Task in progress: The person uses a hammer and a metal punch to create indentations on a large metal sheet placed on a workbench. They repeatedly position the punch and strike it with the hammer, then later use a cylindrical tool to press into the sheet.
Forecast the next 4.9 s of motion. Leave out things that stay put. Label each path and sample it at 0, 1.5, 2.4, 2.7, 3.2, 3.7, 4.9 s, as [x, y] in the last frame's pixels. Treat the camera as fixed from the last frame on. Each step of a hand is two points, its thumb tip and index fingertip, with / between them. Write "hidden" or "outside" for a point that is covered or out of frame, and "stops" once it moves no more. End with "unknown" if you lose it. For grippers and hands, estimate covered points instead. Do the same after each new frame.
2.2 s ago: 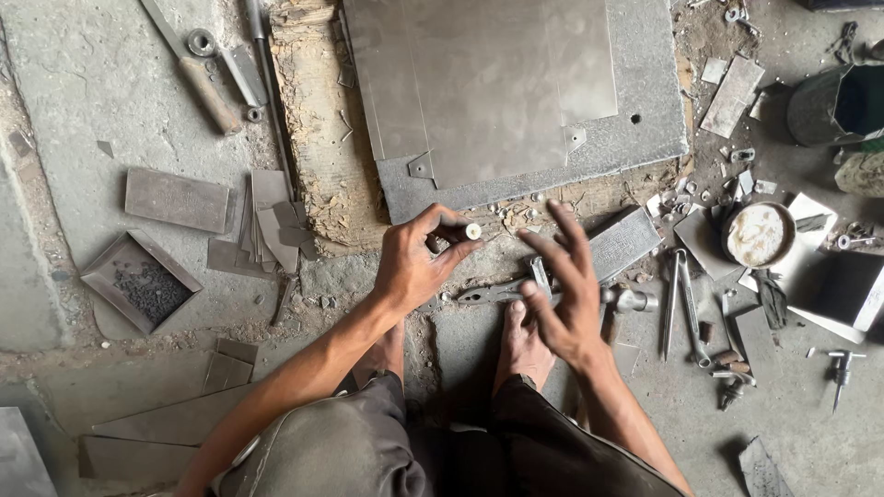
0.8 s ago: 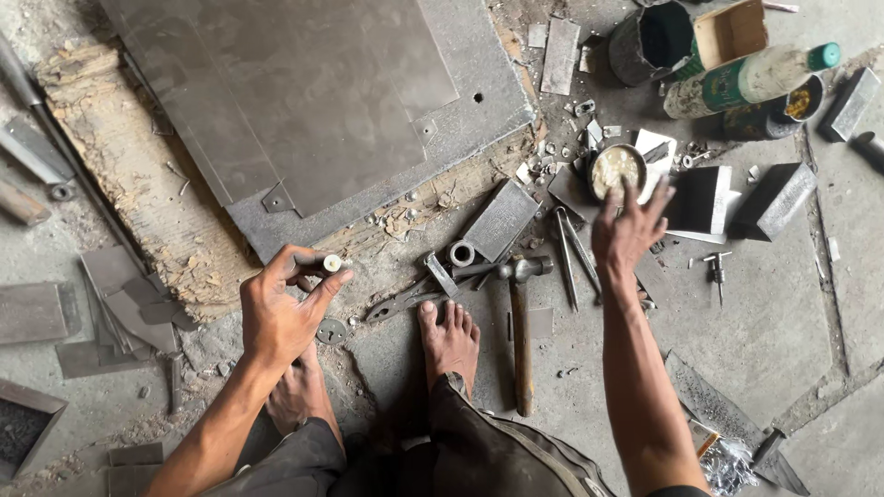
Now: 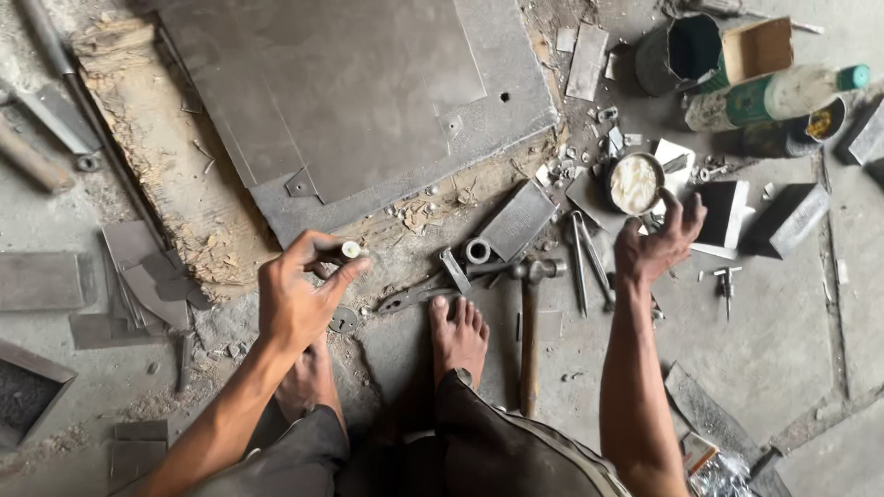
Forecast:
small cylindrical metal punch: [343, 251] [362, 257] [360, 256] [371, 258] [375, 256] [352, 255] [350, 257]
left hand: [366, 260]/[347, 248] [380, 269]/[366, 251] [378, 267]/[364, 249] [378, 270]/[376, 242] [380, 268]/[380, 234] [373, 256]/[334, 258] [376, 266]/[356, 250]
right hand: [645, 212]/[667, 189] [392, 304]/[378, 256] [396, 303]/[382, 253] [394, 296]/[377, 247] [405, 292]/[383, 242] [398, 307]/[378, 266] [507, 176]/[512, 157]

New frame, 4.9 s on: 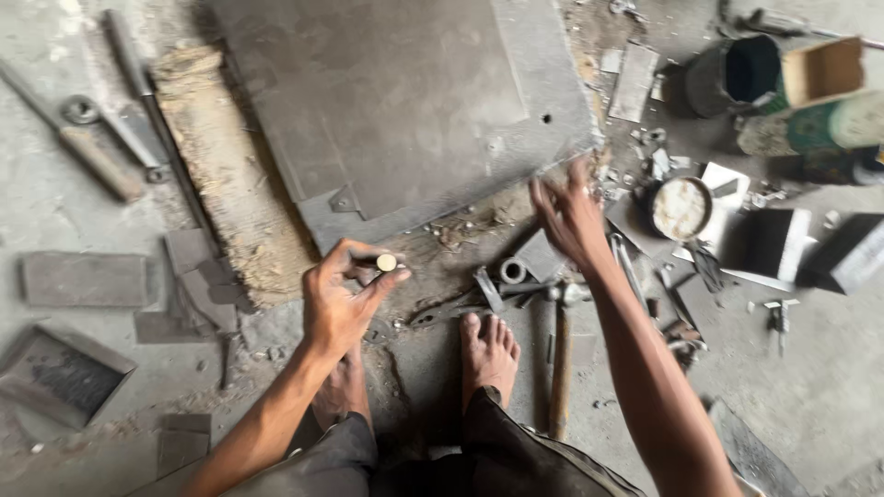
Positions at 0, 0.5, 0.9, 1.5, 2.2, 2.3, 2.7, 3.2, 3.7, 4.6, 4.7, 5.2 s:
small cylindrical metal punch: [378, 264] [384, 274] [401, 279] [454, 239] [391, 186] [391, 187] [381, 187] [387, 190] [404, 194] [411, 195] [407, 194] [399, 198]
left hand: [403, 274]/[385, 258] [403, 289]/[404, 267] [406, 293]/[409, 269] [312, 236]/[325, 243] [365, 221]/[287, 173] [364, 224]/[288, 174] [365, 225]/[288, 171] [365, 226]/[290, 173] [369, 238]/[294, 180] [347, 242]/[299, 198] [365, 234]/[298, 189] [352, 284]/[313, 226]
right hand: [536, 194]/[541, 176] [486, 305]/[469, 286] [424, 280]/[401, 275] [456, 244]/[456, 235] [392, 191]/[396, 179] [389, 192]/[394, 176] [382, 194]/[385, 177] [388, 197]/[393, 182] [404, 199]/[407, 188] [411, 201]/[415, 187] [407, 197]/[410, 184] [400, 204]/[402, 193]

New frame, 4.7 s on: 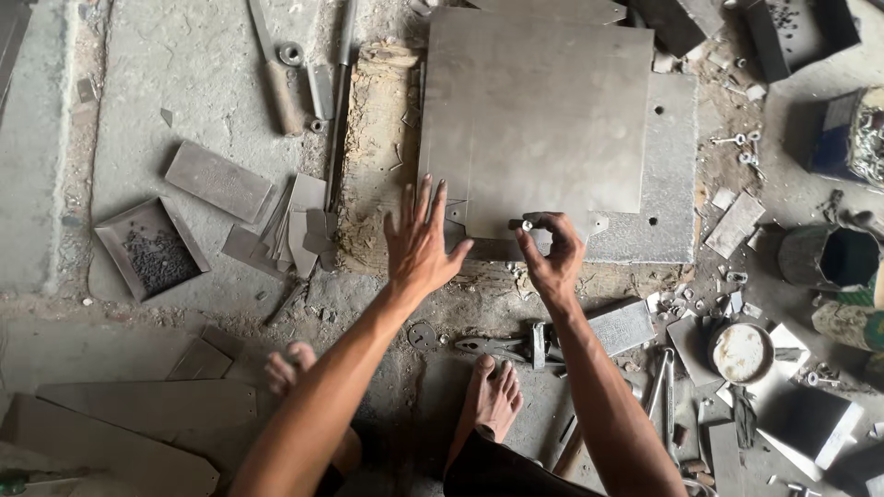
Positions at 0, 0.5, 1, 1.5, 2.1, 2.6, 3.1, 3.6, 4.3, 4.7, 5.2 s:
small cylindrical metal punch: [522, 225] [512, 226] [512, 224] [509, 222] [514, 225] [516, 221] [521, 221] [521, 225] [519, 244] [524, 232] [525, 228]
left hand: [470, 244]/[436, 182] [443, 281]/[434, 218] [324, 349]/[291, 305] [352, 350]/[324, 326] [343, 342]/[320, 324] [341, 340]/[323, 325] [336, 326]/[322, 312] [332, 312]/[322, 300] [328, 306]/[318, 293] [328, 304]/[316, 289] [341, 336]/[331, 320]
right hand: [521, 227]/[528, 218] [510, 231]/[516, 223] [513, 230]/[522, 223] [507, 225]/[513, 216] [510, 231]/[516, 220] [513, 225]/[518, 216] [520, 226]/[524, 217] [518, 233]/[523, 221] [516, 248]/[524, 236] [523, 242]/[526, 230] [524, 236]/[527, 230]

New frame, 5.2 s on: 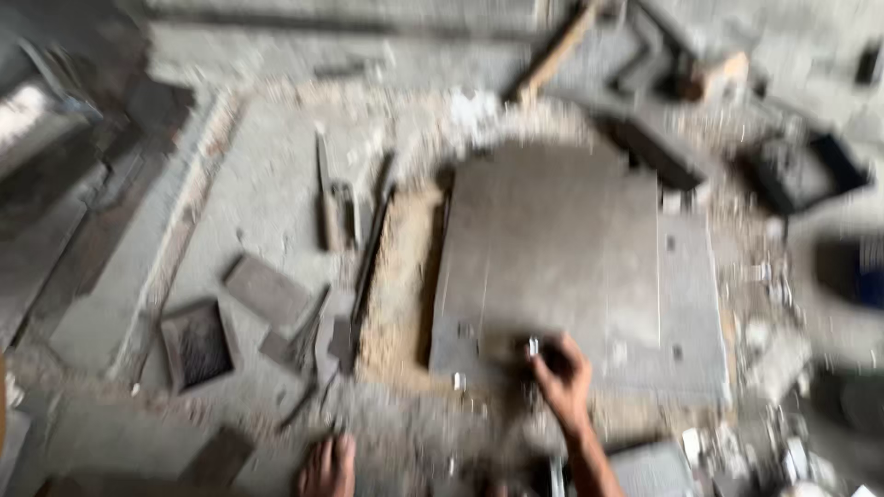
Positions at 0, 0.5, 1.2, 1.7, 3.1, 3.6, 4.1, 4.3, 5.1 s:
small cylindrical metal punch: [530, 347] [528, 359] [522, 364] [517, 367] [513, 369] stops
left hand: [348, 452]/[341, 432] [354, 449]/[345, 430] [489, 384]/[454, 318] unknown
right hand: [529, 355]/[532, 349] [526, 362]/[532, 353] [520, 371]/[525, 361] [512, 372]/[521, 360] [509, 374]/[517, 362] stops

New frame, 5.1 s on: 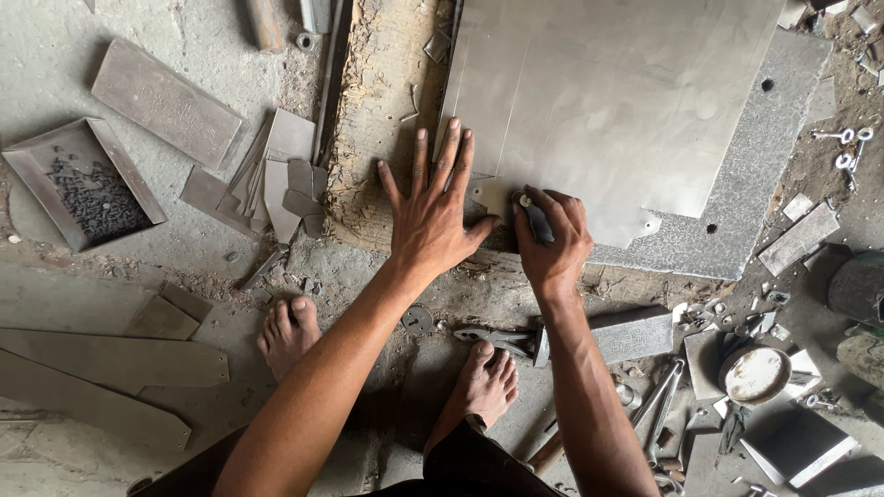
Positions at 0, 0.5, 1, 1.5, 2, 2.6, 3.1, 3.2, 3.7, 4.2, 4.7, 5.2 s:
small cylindrical metal punch: [524, 200] [534, 241] [581, 276] [609, 177] [597, 176] [601, 178] [594, 190] [595, 193] hidden hidden hidden hidden
left hand: [494, 228]/[463, 134] [502, 225]/[477, 141] [550, 271]/[606, 265] [613, 196]/[622, 174] [602, 190]/[609, 173] [603, 193]/[610, 177] [591, 193]/[599, 182] [591, 193]/[599, 183] [588, 188]/[594, 184] [590, 191]/[602, 183] [594, 191]/[600, 190] [590, 181]/[588, 186]
right hand: [521, 204]/[531, 187] [533, 249]/[550, 236] [579, 289]/[601, 273] [601, 315]/[611, 303] [584, 326]/[593, 314] [584, 324]/[594, 310] [579, 319]/[588, 305] [576, 318]/[585, 303] [571, 315]/[581, 299] stops

